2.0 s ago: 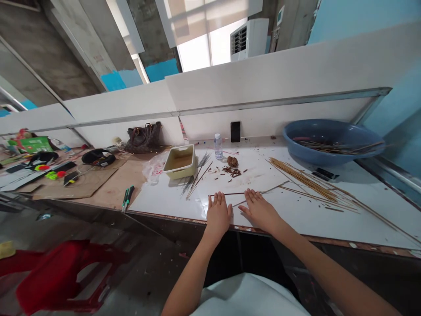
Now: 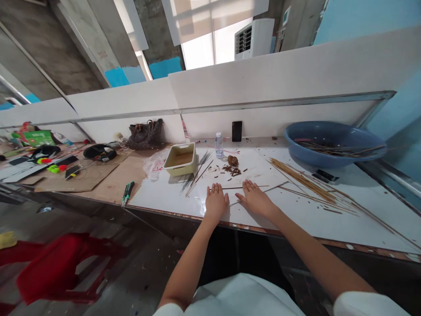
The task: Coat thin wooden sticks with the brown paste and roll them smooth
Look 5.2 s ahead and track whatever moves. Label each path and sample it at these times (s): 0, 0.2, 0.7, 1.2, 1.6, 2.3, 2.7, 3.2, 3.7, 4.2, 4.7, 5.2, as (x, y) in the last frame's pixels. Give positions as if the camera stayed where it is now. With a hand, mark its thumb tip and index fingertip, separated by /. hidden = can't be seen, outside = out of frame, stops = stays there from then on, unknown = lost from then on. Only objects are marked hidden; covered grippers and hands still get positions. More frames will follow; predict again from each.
left hand: (225, 196)/(220, 187) (224, 198)/(219, 189) (224, 199)/(218, 189) (232, 208)/(220, 191) (230, 205)/(222, 189) (234, 199)/(234, 188) (233, 198)/(233, 189) (232, 196)/(231, 185) (232, 194)/(230, 184) (230, 195)/(228, 185) (231, 200)/(228, 189) (231, 200)/(228, 189)
right hand: (236, 196)/(242, 185) (237, 200)/(244, 187) (239, 201)/(243, 188) (238, 211)/(244, 189) (242, 201)/(242, 189) (233, 198)/(233, 187) (232, 199)/(233, 188) (233, 196)/(234, 186) (235, 195)/(233, 187) (233, 196)/(237, 185) (233, 202)/(236, 189) (233, 203)/(238, 190)

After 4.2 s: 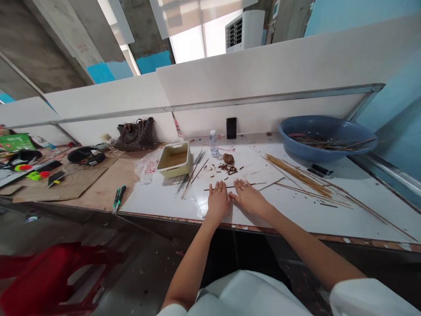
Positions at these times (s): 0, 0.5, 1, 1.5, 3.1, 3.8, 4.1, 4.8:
thin wooden stick coated in brown paste: (233, 186) (233, 189) (234, 189) (235, 192) (219, 190) stops
right hand: (230, 195)/(233, 183) (231, 201)/(233, 187) (231, 202)/(235, 188) (234, 204)/(233, 192) (223, 188)/(224, 177) (231, 187)/(229, 172) unknown

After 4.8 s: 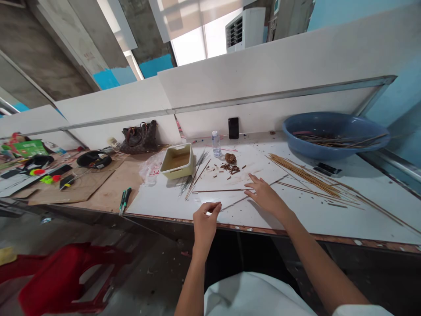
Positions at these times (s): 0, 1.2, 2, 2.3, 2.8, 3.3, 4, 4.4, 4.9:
thin wooden stick coated in brown paste: (221, 190) (229, 190) (248, 174) (248, 172) (246, 173) (246, 170) (245, 174) stops
left hand: (219, 204)/(220, 205) (225, 200)/(227, 200) (227, 165)/(234, 165) (232, 174)/(230, 176) (227, 170)/(233, 165) (235, 175)/(234, 168) (234, 178)/(232, 177) (229, 170)/(229, 171) (237, 177)/(243, 172)
right hand: (245, 190)/(243, 186) (248, 187)/(248, 189) (269, 169)/(268, 172) (261, 172)/(259, 171) (260, 171)/(259, 174) (261, 169)/(260, 172) (256, 175)/(252, 175) (250, 186)/(244, 180) (250, 183)/(245, 179)

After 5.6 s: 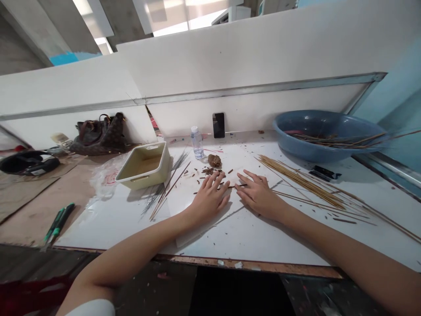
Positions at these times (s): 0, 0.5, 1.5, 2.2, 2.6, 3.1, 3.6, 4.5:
left hand: (227, 196)/(230, 183) (236, 208)/(243, 190) (220, 187)/(223, 176) (223, 191)/(227, 185) (223, 193)/(225, 187) (222, 194)/(220, 184) (231, 199)/(231, 187) (231, 201)/(220, 185)

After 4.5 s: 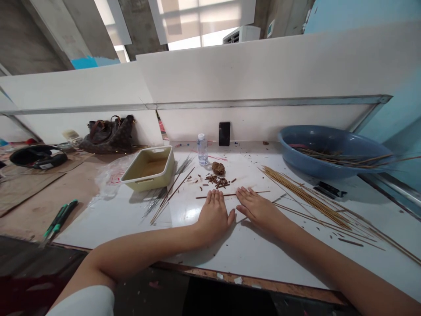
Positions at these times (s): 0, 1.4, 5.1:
left hand: (233, 211)/(223, 193) (234, 212)/(231, 196) (233, 212)/(228, 204)

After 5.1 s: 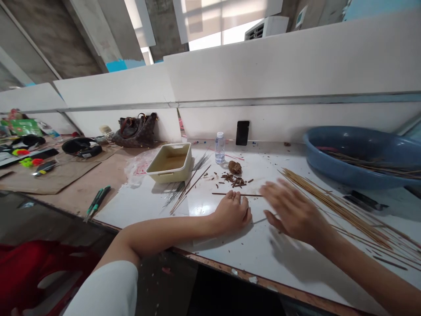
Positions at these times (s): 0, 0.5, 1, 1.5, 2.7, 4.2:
left hand: (249, 210)/(244, 202) (248, 208)/(247, 198) (250, 207)/(253, 196) (249, 209)/(246, 195) (247, 209)/(242, 193) (247, 209)/(242, 191)

